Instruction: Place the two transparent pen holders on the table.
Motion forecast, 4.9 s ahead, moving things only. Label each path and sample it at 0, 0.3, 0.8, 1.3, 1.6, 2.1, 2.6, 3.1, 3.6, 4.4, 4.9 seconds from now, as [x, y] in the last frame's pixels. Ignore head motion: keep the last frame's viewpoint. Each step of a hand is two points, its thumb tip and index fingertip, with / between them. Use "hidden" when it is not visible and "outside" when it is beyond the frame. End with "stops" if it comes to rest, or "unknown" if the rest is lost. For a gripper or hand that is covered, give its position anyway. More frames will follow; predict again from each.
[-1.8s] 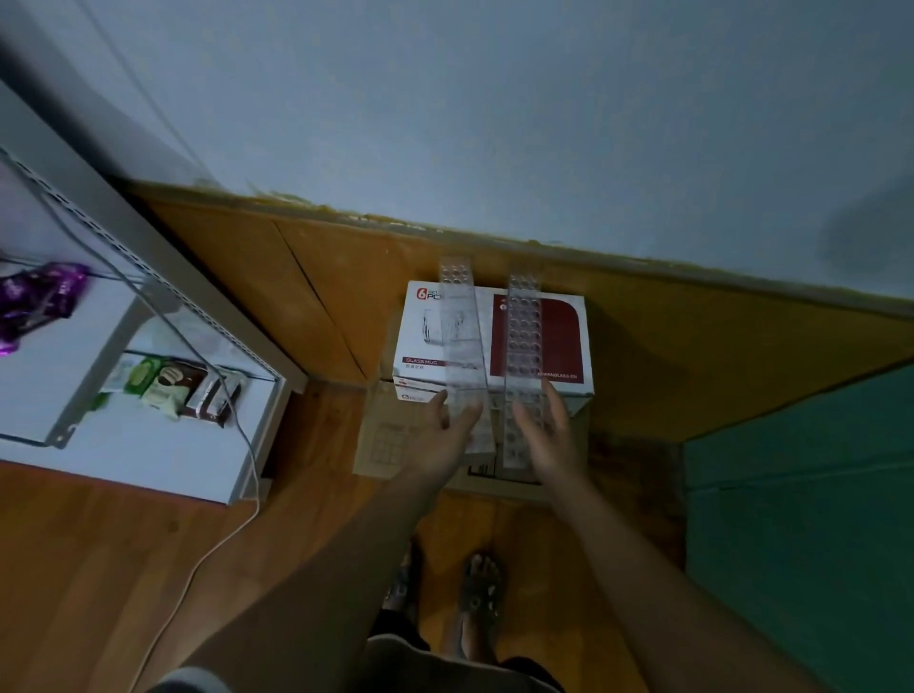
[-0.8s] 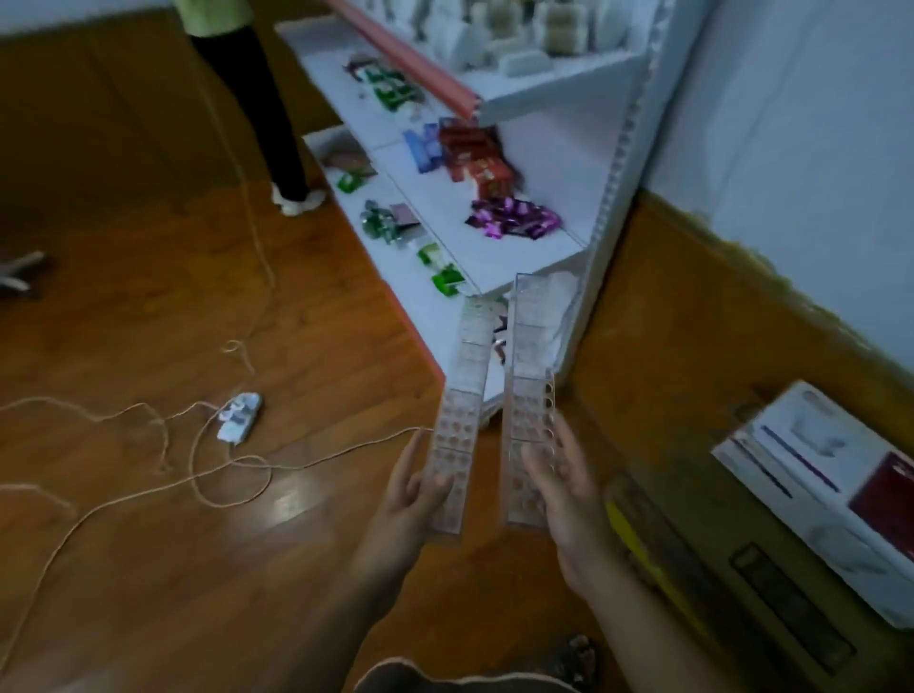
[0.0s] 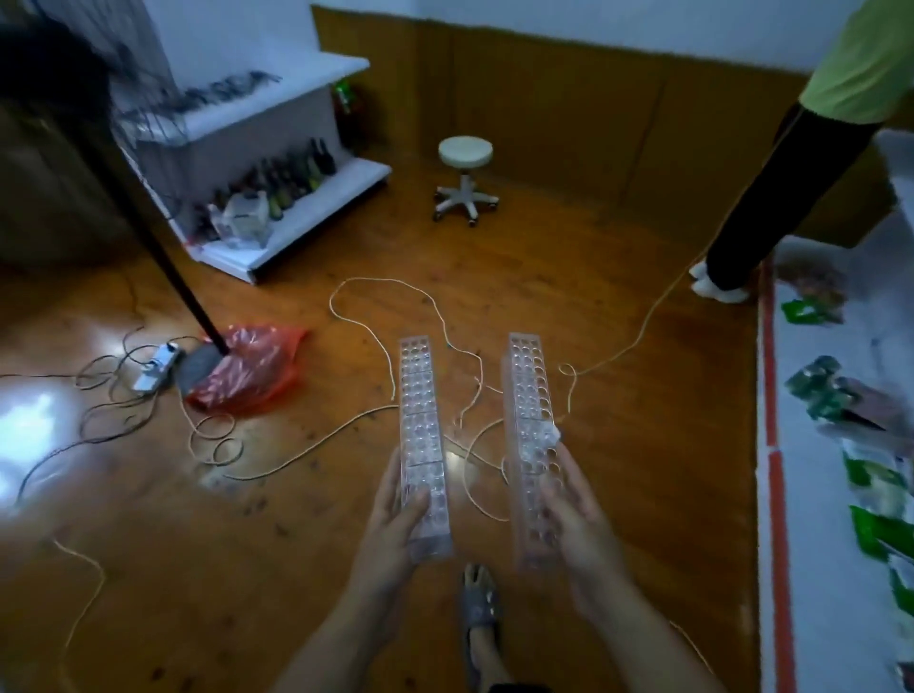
transparent pen holder: [423, 446] [378, 297] [345, 179] [370, 108] [369, 76] [350, 42] [347, 36] [328, 40] [327, 50] [321, 54] [317, 55]
transparent pen holder: [531, 447] [464, 305] [402, 192] [405, 128] [396, 90] [376, 59] [368, 51] [348, 50] [342, 61] [337, 67] [337, 69]
left hand: [435, 495]/[408, 444] [388, 327]/[362, 302] [349, 198]/[335, 182] [371, 119]/[363, 110] [371, 84]/[362, 78] [351, 44]/[345, 43] [348, 37]/[342, 36] [327, 40]/[324, 41] [321, 54]/[322, 48] [309, 58]/[310, 50] [304, 57]/[305, 50]
right hand: [541, 477]/[554, 438] [470, 315]/[477, 292] [402, 190]/[410, 174] [403, 119]/[410, 112] [395, 82]/[400, 71] [375, 47]/[378, 42] [369, 38]/[370, 36] [346, 37]/[345, 40] [336, 50]/[335, 51] [327, 56]/[326, 55] [322, 56]/[321, 55]

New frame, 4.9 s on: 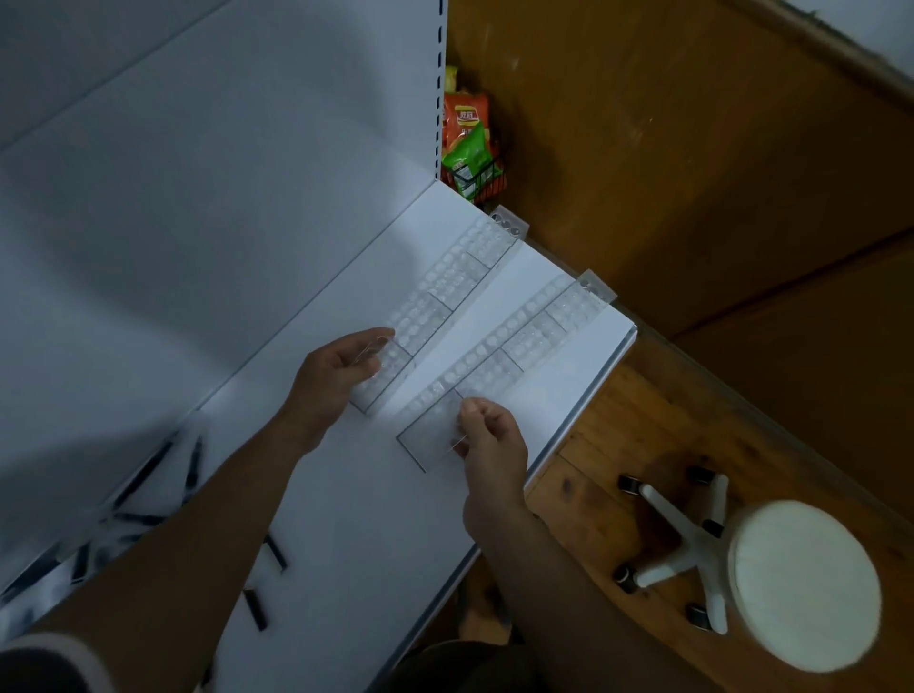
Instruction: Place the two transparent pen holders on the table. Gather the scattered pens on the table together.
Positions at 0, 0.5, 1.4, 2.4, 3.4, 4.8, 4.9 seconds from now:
transparent pen holder: [436, 307] [436, 305] [434, 280] stops
transparent pen holder: [506, 369] [499, 365] [492, 354] stops
pile of black pens: [93, 550] [93, 550] [93, 550] [93, 550] [93, 550] [97, 644] [112, 634]
left hand: [378, 362]/[387, 331] [374, 359]/[383, 328] [321, 453]/[312, 428] outside outside outside outside
right hand: [465, 404]/[460, 404] [466, 404]/[459, 402] [466, 424]/[488, 407] outside outside outside outside

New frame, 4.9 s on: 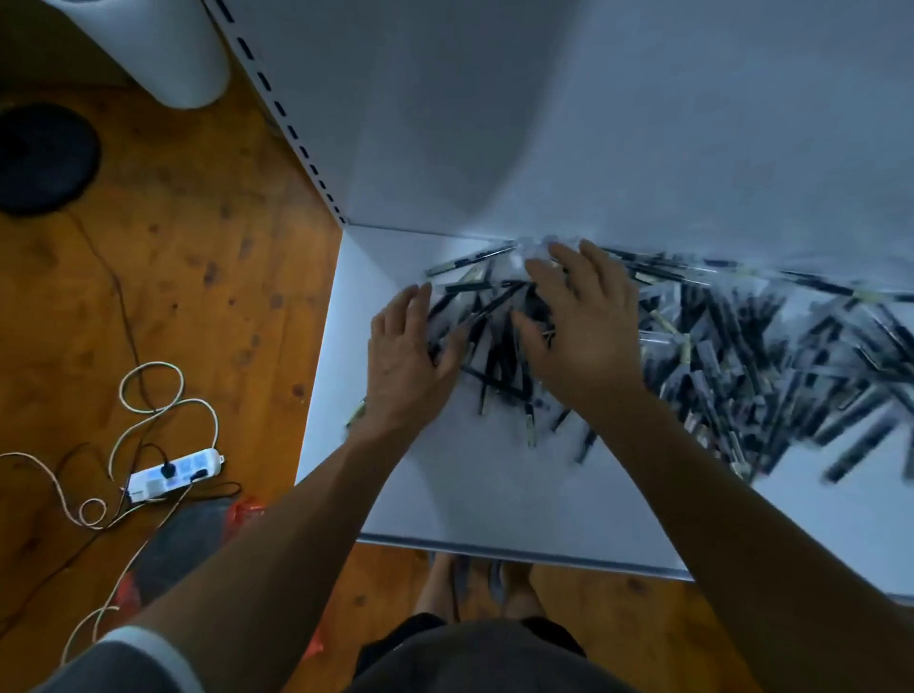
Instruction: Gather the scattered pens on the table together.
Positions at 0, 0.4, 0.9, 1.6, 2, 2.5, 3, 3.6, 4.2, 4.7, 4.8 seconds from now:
pile of black pens: [678, 350] [670, 356] [678, 356] [678, 356] [671, 357] [683, 359] [690, 348] [729, 362] [743, 369] [753, 368] [753, 367]
left hand: [458, 327]/[427, 283] [465, 304]/[423, 264] [523, 326]/[486, 255] [512, 282]/[493, 250] [461, 263]/[460, 271] [510, 361]/[466, 297] [618, 376]/[564, 303] [741, 389]/[682, 326] [817, 397]/[757, 334] [870, 406]/[808, 340] [877, 407]/[813, 340]
right hand: [524, 310]/[537, 265] [555, 357]/[581, 306] [557, 359]/[584, 311] [575, 352]/[599, 308] [572, 351]/[595, 307] [578, 361]/[600, 313] [660, 367]/[694, 319] [777, 397]/[794, 352] outside outside outside

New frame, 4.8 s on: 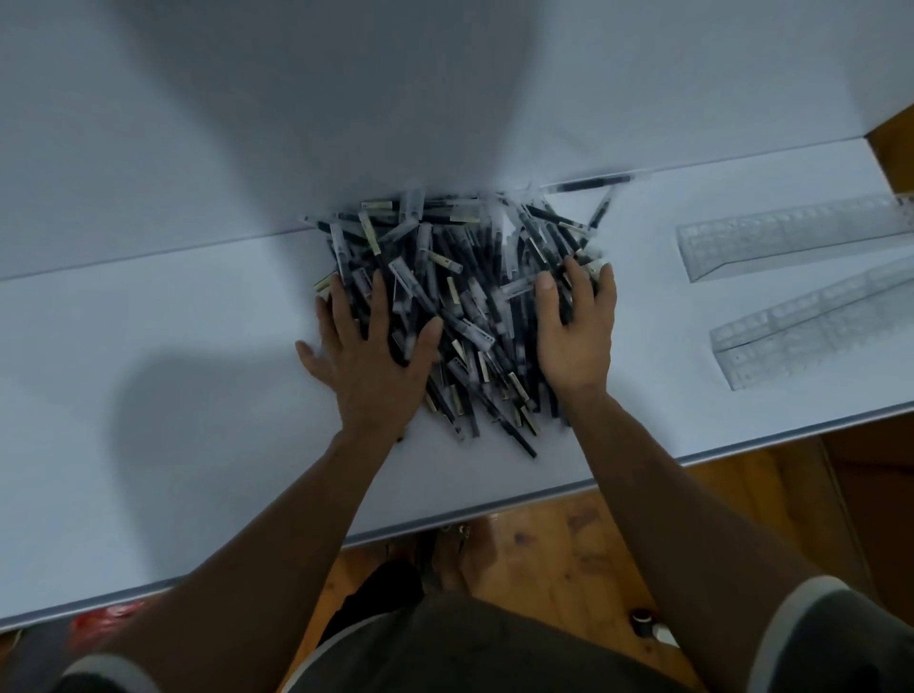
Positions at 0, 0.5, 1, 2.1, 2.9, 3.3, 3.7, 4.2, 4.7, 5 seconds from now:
pile of black pens: [460, 307] [463, 305] [485, 294] [500, 303] [479, 309] [478, 312] [485, 310] [511, 307] [537, 302] [535, 302]
left hand: [434, 323]/[379, 274] [451, 311]/[375, 265] [492, 291]/[421, 259] [489, 298]/[417, 259] [392, 274]/[319, 254] [420, 276]/[350, 237] [438, 273]/[365, 251] [507, 276]/[446, 231] [544, 267]/[490, 218] [529, 261]/[448, 222]
right hand: [544, 277]/[567, 256] [542, 269]/[560, 244] [565, 237]/[578, 213] [610, 207]/[610, 210] [591, 268]/[611, 239] [566, 255]/[588, 223] [563, 253]/[585, 219] [560, 260]/[565, 227] [583, 262]/[593, 227] [593, 255]/[622, 222]

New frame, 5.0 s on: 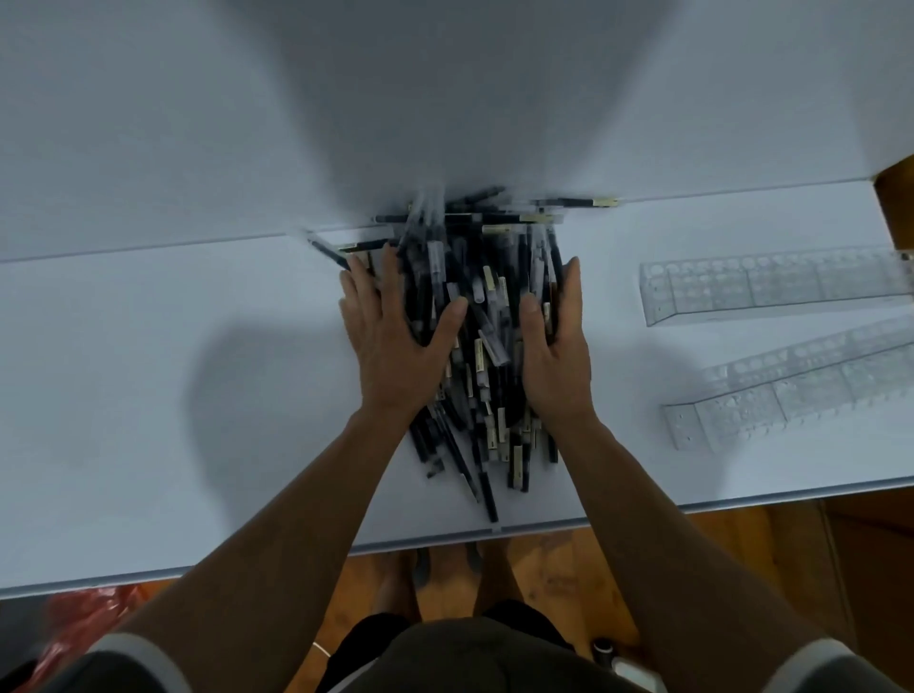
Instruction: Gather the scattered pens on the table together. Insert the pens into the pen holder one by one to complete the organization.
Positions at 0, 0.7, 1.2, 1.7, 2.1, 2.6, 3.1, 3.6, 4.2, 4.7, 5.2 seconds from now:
pile of black pens: [474, 336] [480, 340] [488, 337] [474, 360] stops
black pen with clear cap: hidden [567, 420] [567, 420] [567, 420] [567, 420] [581, 420] [605, 445] [810, 273] [723, 261] [698, 271] [698, 271]
black pen with clear cap: hidden hidden hidden hidden [527, 303] [447, 374] [467, 313] [537, 444] [637, 350] [665, 356] [774, 309]
black pen with clear cap: hidden hidden hidden hidden [523, 311] [439, 386] [459, 321] [533, 459] [639, 358] [666, 365] [782, 329]
black pen with clear cap: [577, 201] [577, 201] [588, 198] [617, 210] [594, 267] stops
left hand: [457, 297]/[382, 248] [454, 290]/[384, 247] [453, 280]/[403, 256] [502, 260]/[455, 207] [534, 316]/[556, 314] [453, 417]/[453, 420] [481, 367]/[471, 363] [571, 461]/[574, 449] [670, 408]/[684, 392] [681, 407]/[702, 397] [768, 361]/[806, 347]
right hand: [527, 296]/[570, 261] [569, 264]/[559, 264] [574, 203]/[572, 201] [621, 215]/[605, 231] [592, 335]/[587, 336] [583, 419]/[588, 448] [609, 449]/[610, 457] [814, 279]/[808, 279] [732, 260]/[721, 258] [749, 296]/[740, 267] [828, 307]/[801, 296]

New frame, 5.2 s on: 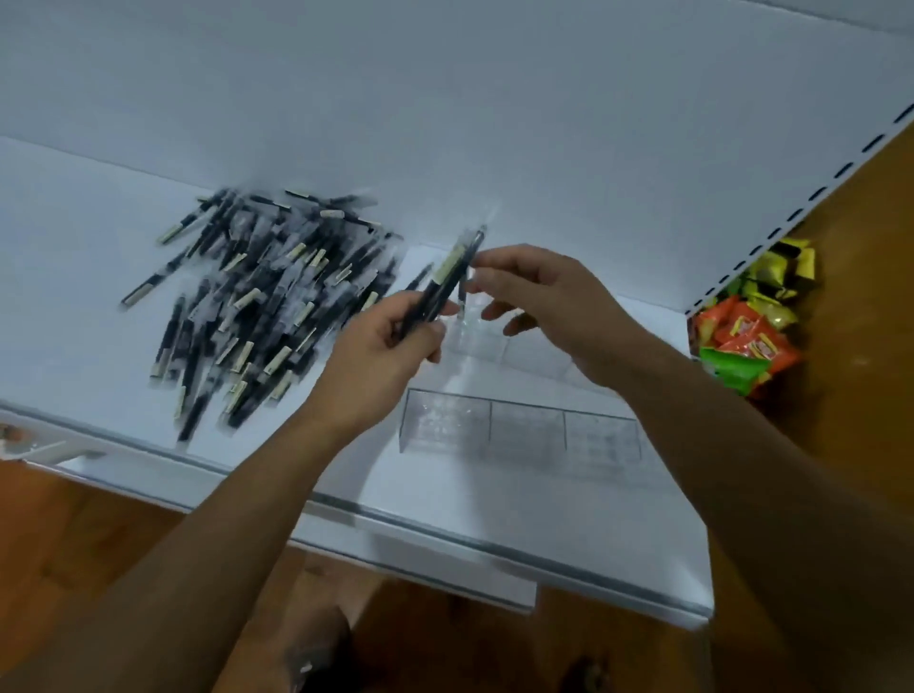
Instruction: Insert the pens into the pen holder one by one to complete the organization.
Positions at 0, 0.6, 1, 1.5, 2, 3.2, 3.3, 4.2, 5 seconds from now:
black pen with clear cap: [451, 279] [533, 262] [496, 273] [481, 295] stops
black pen with clear cap: [437, 283] [377, 335] [393, 333] [392, 325] [392, 325] [543, 292] [531, 288] [541, 300] [503, 286]
left hand: [436, 322]/[455, 307] [381, 346]/[412, 341] [387, 340]/[423, 338] [383, 333]/[414, 339] [386, 334]/[416, 340] [445, 325]/[437, 286] [461, 328]/[454, 288] [455, 325]/[458, 288] [456, 314]/[459, 277]
right hand: [478, 276]/[470, 270] [548, 258]/[547, 257] [497, 262]/[504, 269] [478, 281]/[488, 300] [479, 286]/[490, 307] [558, 268]/[549, 277] [542, 265]/[536, 272] [559, 312]/[543, 297] [495, 293]/[503, 285]

